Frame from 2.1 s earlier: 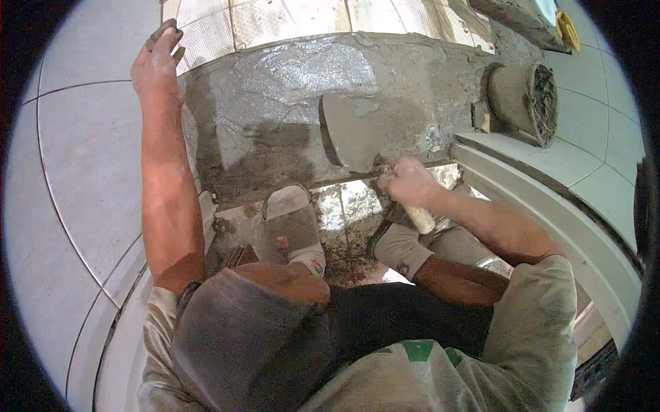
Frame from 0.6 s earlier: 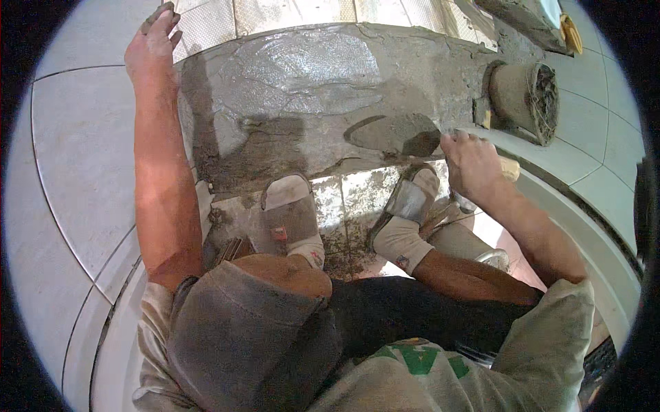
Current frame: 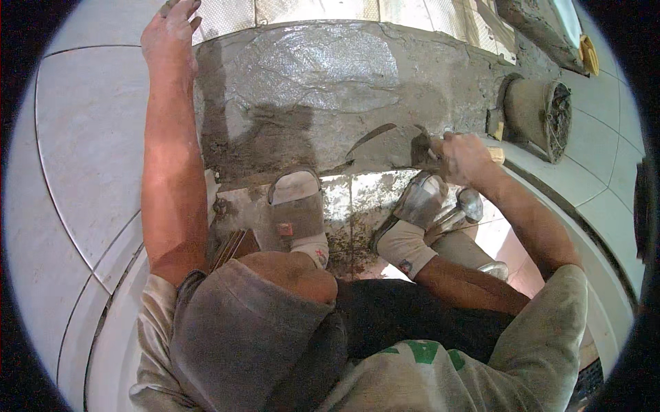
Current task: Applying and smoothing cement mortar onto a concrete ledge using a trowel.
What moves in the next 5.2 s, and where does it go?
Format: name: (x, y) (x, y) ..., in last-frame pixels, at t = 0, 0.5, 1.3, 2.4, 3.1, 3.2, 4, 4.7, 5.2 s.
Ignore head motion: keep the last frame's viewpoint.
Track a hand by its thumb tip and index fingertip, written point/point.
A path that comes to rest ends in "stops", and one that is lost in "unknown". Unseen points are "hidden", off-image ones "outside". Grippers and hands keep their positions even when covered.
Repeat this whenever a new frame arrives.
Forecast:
steel trowel with wooden handle: (407, 150) (397, 152) (395, 148) (327, 98) (323, 104) (308, 121) (292, 129) (252, 100) (270, 106)
left hand: outside (188, 3)/(186, 0) (187, 7)/(188, 1) (187, 4)/outside (193, 2)/outside (191, 2)/outside (184, 5)/(186, 5) (161, 11)/(163, 6) (157, 9)/(158, 4)
right hand: (447, 167)/(443, 149) (438, 171)/(435, 152) (446, 158)/(438, 144) (365, 127)/(367, 111) (358, 118)/(366, 116) (344, 129)/(354, 127) (331, 136)/(335, 132) (281, 104)/(284, 105) (307, 108)/(309, 105)

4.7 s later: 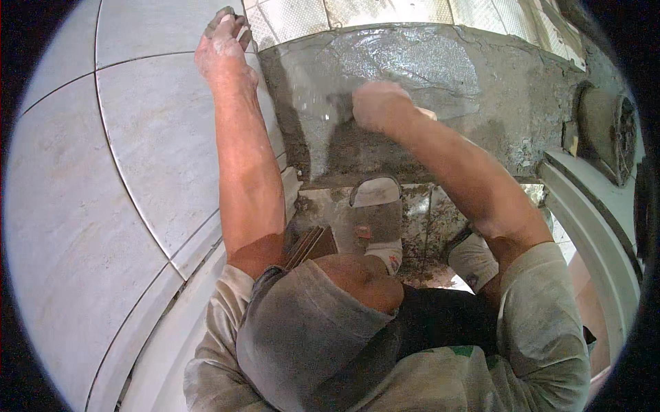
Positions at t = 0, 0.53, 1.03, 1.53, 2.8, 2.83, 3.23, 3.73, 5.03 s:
steel trowel with wooden handle: (335, 103) (353, 109) (434, 108) (451, 89) (563, 92) (566, 94) (546, 115) (545, 120) hidden
left hand: (229, 19)/(230, 13) (224, 17)/(223, 11) (232, 17)/(230, 12) (243, 12)/(242, 7) (232, 13)/(234, 7) (233, 14)/(235, 8) (236, 10)/(237, 6) (234, 18)/(235, 12) (243, 39)/(246, 34)
right hand: (365, 109)/(368, 109) (391, 113)/(392, 110) (460, 123)/(466, 119) (476, 114)/(480, 107) (584, 118)/(590, 120) (584, 119)/(590, 121) (566, 154)/(568, 154) (581, 117)/(587, 120) unknown

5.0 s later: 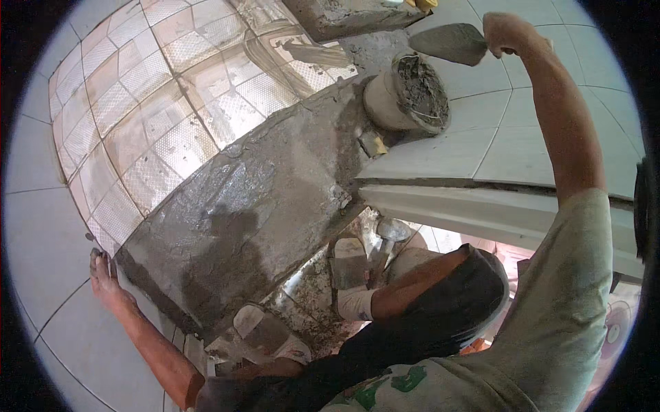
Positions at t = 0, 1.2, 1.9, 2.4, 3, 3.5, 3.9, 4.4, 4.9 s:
steel trowel with wooden handle: (462, 44) (411, 86) (416, 79) (416, 78) (414, 80) (422, 93) (435, 88) (446, 61) (244, 160)
left hand: (96, 259)/(96, 251) (113, 255)/(112, 247) (109, 274)/(105, 265) (113, 258)/(109, 253) (113, 256)/(109, 251) (113, 256)/(110, 249) (112, 259)/(110, 250) (108, 259)/(100, 247) (92, 266)/(88, 257)
right hand: (500, 47)/(499, 44) (422, 98)/(422, 96) (430, 78)/(431, 75) (428, 79)/(428, 75) (426, 83)/(423, 76) (444, 93)/(448, 93) (467, 93)/(471, 93) (484, 62)/(492, 61) (297, 158)/(273, 146)

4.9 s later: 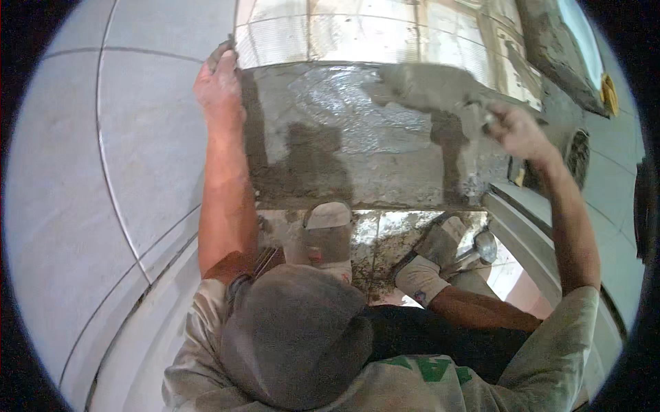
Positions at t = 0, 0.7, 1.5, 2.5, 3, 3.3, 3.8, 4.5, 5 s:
steel trowel with wooden handle: (449, 93) (320, 147) (313, 153) (306, 157) (307, 146) (320, 145) (303, 162) (307, 153) (300, 151)
left hand: (230, 53)/(230, 46) (217, 62)/(214, 54) (219, 61)/(215, 53) (219, 61)/(219, 55) (206, 63)/(207, 56) (213, 66)/(213, 57) (220, 66)/(220, 59) (225, 67)/(225, 60) (220, 71)/(220, 64)
right hand: (492, 128)/(478, 104) (352, 168)/(354, 155) (340, 168)/(338, 154) (336, 170)/(333, 154) (338, 166)/(332, 149) (351, 162)/(352, 157) (328, 181)/(327, 166) (330, 166)/(338, 163) (326, 159)/(331, 158)

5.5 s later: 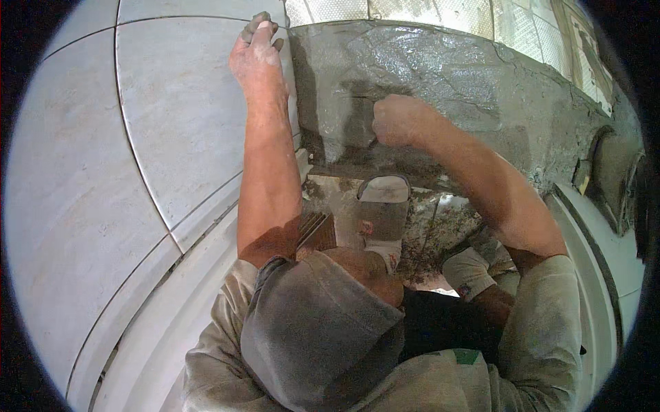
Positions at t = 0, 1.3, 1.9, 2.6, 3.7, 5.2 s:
steel trowel with wooden handle: (357, 115) (357, 108) (356, 108) (358, 98) (356, 63) (346, 80)
right hand: (386, 130)/(390, 128) (387, 121)/(392, 118) (388, 127)/(390, 121) (392, 117)/(396, 112) (386, 76)/(392, 75) (363, 112)/(371, 109)

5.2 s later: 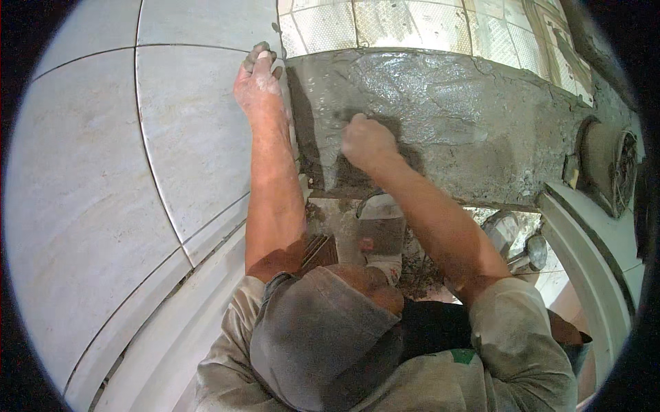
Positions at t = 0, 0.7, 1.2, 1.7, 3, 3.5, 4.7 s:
steel trowel with wooden handle: (335, 107) (359, 120) (388, 104) (339, 107) (376, 107) (348, 136) (351, 133)
right hand: (352, 136)/(360, 133) (370, 147)/(378, 144) (399, 143)/(407, 143) (354, 133)/(362, 131) (398, 143)/(402, 141) (374, 156)/(380, 154) (376, 153)/(381, 146)

